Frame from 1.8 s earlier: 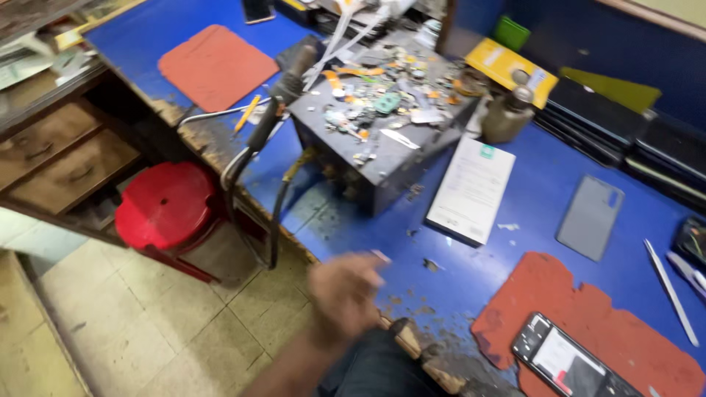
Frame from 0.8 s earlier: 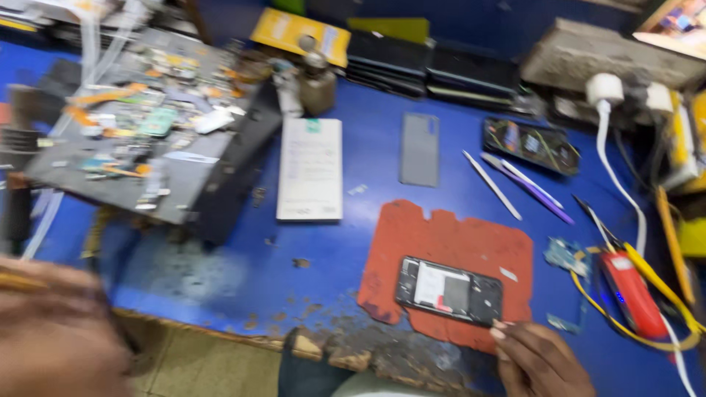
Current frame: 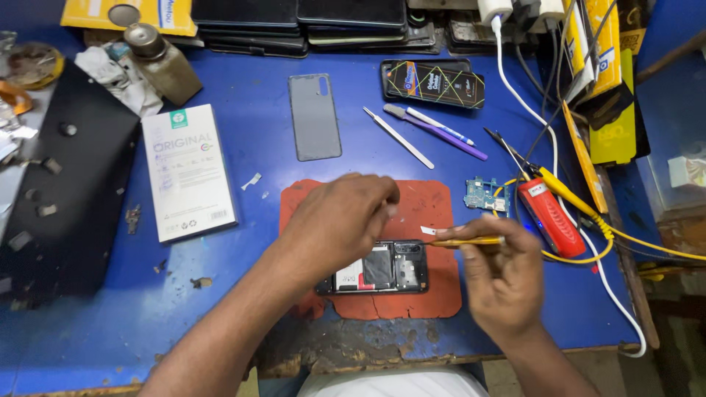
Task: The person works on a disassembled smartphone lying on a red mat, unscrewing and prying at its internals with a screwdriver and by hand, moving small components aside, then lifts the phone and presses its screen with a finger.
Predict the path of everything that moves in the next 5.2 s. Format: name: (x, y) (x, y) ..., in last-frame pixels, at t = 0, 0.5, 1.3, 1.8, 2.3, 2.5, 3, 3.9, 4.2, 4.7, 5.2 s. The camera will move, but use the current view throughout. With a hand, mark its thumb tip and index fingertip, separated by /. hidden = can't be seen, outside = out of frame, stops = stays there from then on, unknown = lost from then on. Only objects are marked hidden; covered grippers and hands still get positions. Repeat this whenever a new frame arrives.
yellow precision screwdriver: (466, 241) (436, 255) (405, 249) (403, 253) (409, 254) (407, 255) (408, 251) (430, 237) (423, 236) (409, 249) (455, 214)
left hand: (385, 213)/(384, 204) (376, 305)/(377, 242) (377, 304)/(373, 246) (381, 272)/(373, 244) (383, 266)/(375, 242) (383, 266)/(375, 242) (385, 264)/(377, 239) (390, 266)/(388, 236) (381, 261)/(375, 242) (380, 260)/(377, 239) (397, 262)/(393, 244)
right hand: (465, 249)/(491, 221) (431, 264)/(443, 237) (401, 271)/(386, 254) (422, 261)/(389, 247) (412, 253)/(394, 243) (419, 256)/(394, 242) (414, 259)/(393, 242) (429, 241)/(428, 211) (429, 244)/(415, 211) (414, 247)/(393, 240) (452, 212)/(459, 190)

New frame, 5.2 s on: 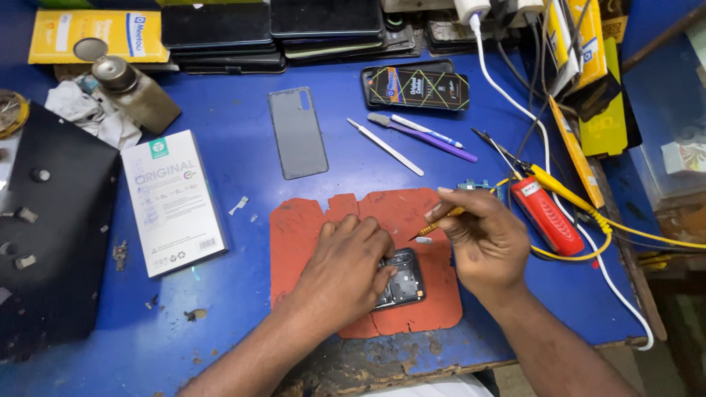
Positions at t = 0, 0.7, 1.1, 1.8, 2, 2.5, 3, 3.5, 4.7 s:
yellow precision screwdriver: (443, 219) (439, 228) (437, 230) (432, 238) (420, 244) (411, 248) (400, 270) (390, 245) (398, 250)
left hand: (391, 272)/(386, 254) (389, 268)/(391, 259) (389, 272)/(391, 256) (307, 202)/(302, 198) (305, 209)/(304, 204) (375, 267)/(370, 257) (377, 272)/(371, 258) (377, 272)/(375, 250) (377, 274)/(373, 257)
right hand: (441, 217)/(445, 195) (429, 228)/(434, 205) (428, 228)/(432, 205) (421, 240)/(425, 215) (410, 249)/(410, 225) (410, 248)/(403, 229) (380, 285)/(367, 283) (408, 245)/(377, 235) (394, 256)/(378, 235)

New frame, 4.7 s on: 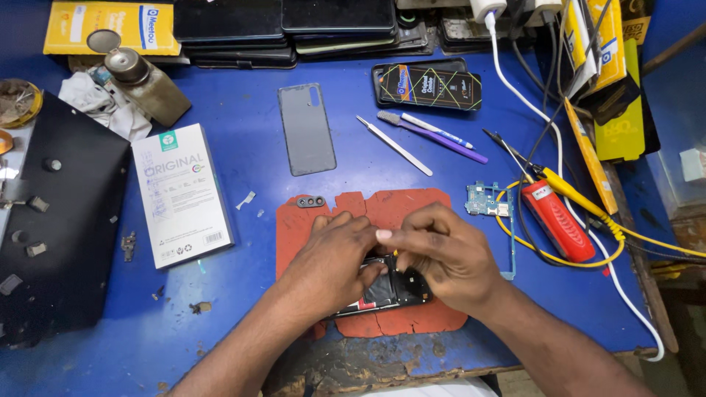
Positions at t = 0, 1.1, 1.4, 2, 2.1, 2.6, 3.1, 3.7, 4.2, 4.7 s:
yellow precision screwdriver: (404, 249) (403, 263) (403, 264) (403, 265) (408, 262) (414, 260) (420, 259) (428, 257) (433, 265) (427, 256)
left hand: (381, 273)/(378, 255) (373, 260)/(376, 257) (368, 259)/(375, 257) (380, 261)/(379, 259) (382, 265)/(382, 259) (380, 270)/(382, 261) (380, 276)/(383, 267) (375, 274)/(376, 273) (374, 272)/(379, 269) (385, 265)/(386, 261)
right hand: (400, 255)/(384, 233) (409, 264)/(389, 249) (407, 269)/(386, 257) (415, 265)/(390, 252) (418, 262)/(396, 246) (416, 261)/(396, 238) (421, 259)/(404, 236) (427, 258)/(412, 242) (445, 273)/(412, 257) (437, 260)/(410, 246)

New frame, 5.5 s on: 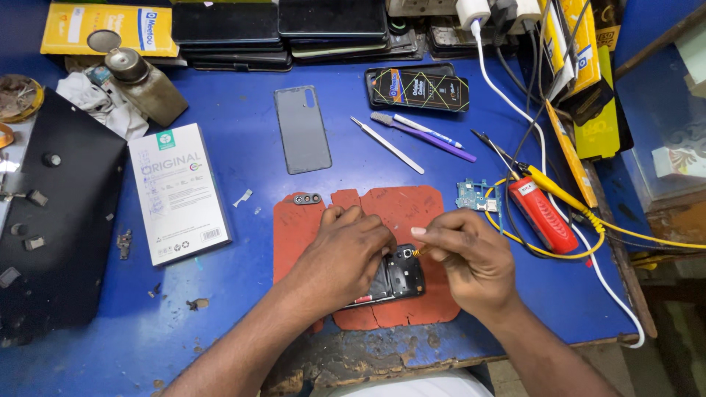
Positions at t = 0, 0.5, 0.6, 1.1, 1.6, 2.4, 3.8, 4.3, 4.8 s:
yellow precision screwdriver: (430, 249) (429, 251) (430, 251) (436, 252) (446, 240) (430, 228) hidden hidden (431, 232)
opened black smartphone: (365, 278) (366, 278) (365, 277) (366, 277) (365, 277) (375, 272) hidden (394, 248) (373, 274)
left hand: (375, 254)/(387, 252) (386, 258)/(387, 254) (388, 260)/(387, 255) (390, 263)/(387, 256) (390, 256)/(389, 254) (388, 250)/(390, 242) (388, 249)/(380, 248) (385, 255)/(380, 253) (381, 258)/(384, 253)
right hand: (434, 248)/(419, 230) (430, 255)/(415, 234) (434, 256)/(419, 231) (442, 254)/(431, 226) (445, 241)/(446, 213) (429, 228)/(416, 198) (401, 193)/(394, 174) (406, 173)/(415, 199) (436, 234)/(426, 203)

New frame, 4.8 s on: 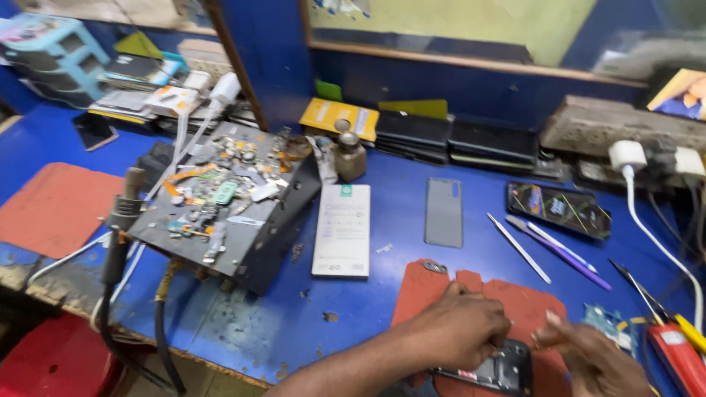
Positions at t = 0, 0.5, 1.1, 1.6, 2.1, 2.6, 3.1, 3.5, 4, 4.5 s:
yellow precision screwdriver: (548, 347) (555, 356) (562, 360) (556, 359) (554, 361) (553, 361) (561, 362) (570, 363) stops
left hand: (487, 353)/(491, 349) (490, 357)/(492, 350) (504, 359)/(504, 350) (501, 346)/(500, 339) (495, 329)/(491, 327) (497, 340)/(492, 334) (451, 230)/(450, 229) (439, 214)/(442, 211) (495, 368)/(492, 355) (498, 359)/(498, 346)
right hand: (552, 353)/(549, 316) (561, 365)/(555, 327) (554, 361)/(569, 333) (550, 361)/(558, 332) (545, 363)/(554, 333) (544, 362)/(553, 336) (547, 359)/(562, 344) (562, 361)/(579, 345) (569, 365)/(588, 349) (568, 354)/(594, 343)

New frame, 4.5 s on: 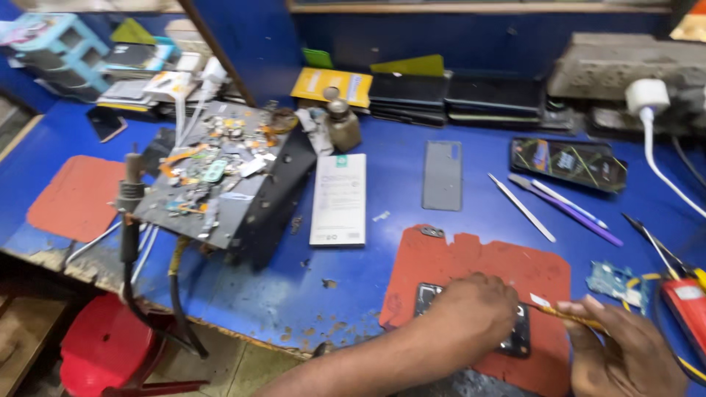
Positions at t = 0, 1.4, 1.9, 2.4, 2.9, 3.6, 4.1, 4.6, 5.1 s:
yellow precision screwdriver: (574, 319) (566, 320) (568, 341) (565, 339) (563, 331) stops
left hand: (497, 319)/(498, 306) (422, 181)/(416, 180) (479, 276)/(480, 257) (483, 327)/(490, 299) (485, 327)/(491, 298) (483, 325)/(491, 298) (513, 328)/(521, 323) stops
right hand: (570, 312)/(596, 299) (559, 324)/(579, 299) (562, 342)/(579, 318) (558, 334)/(564, 316) (548, 339)/(546, 327) (562, 328)/(546, 306) (560, 327)/(555, 305) (563, 333)/(549, 310) (564, 337)/(552, 311)

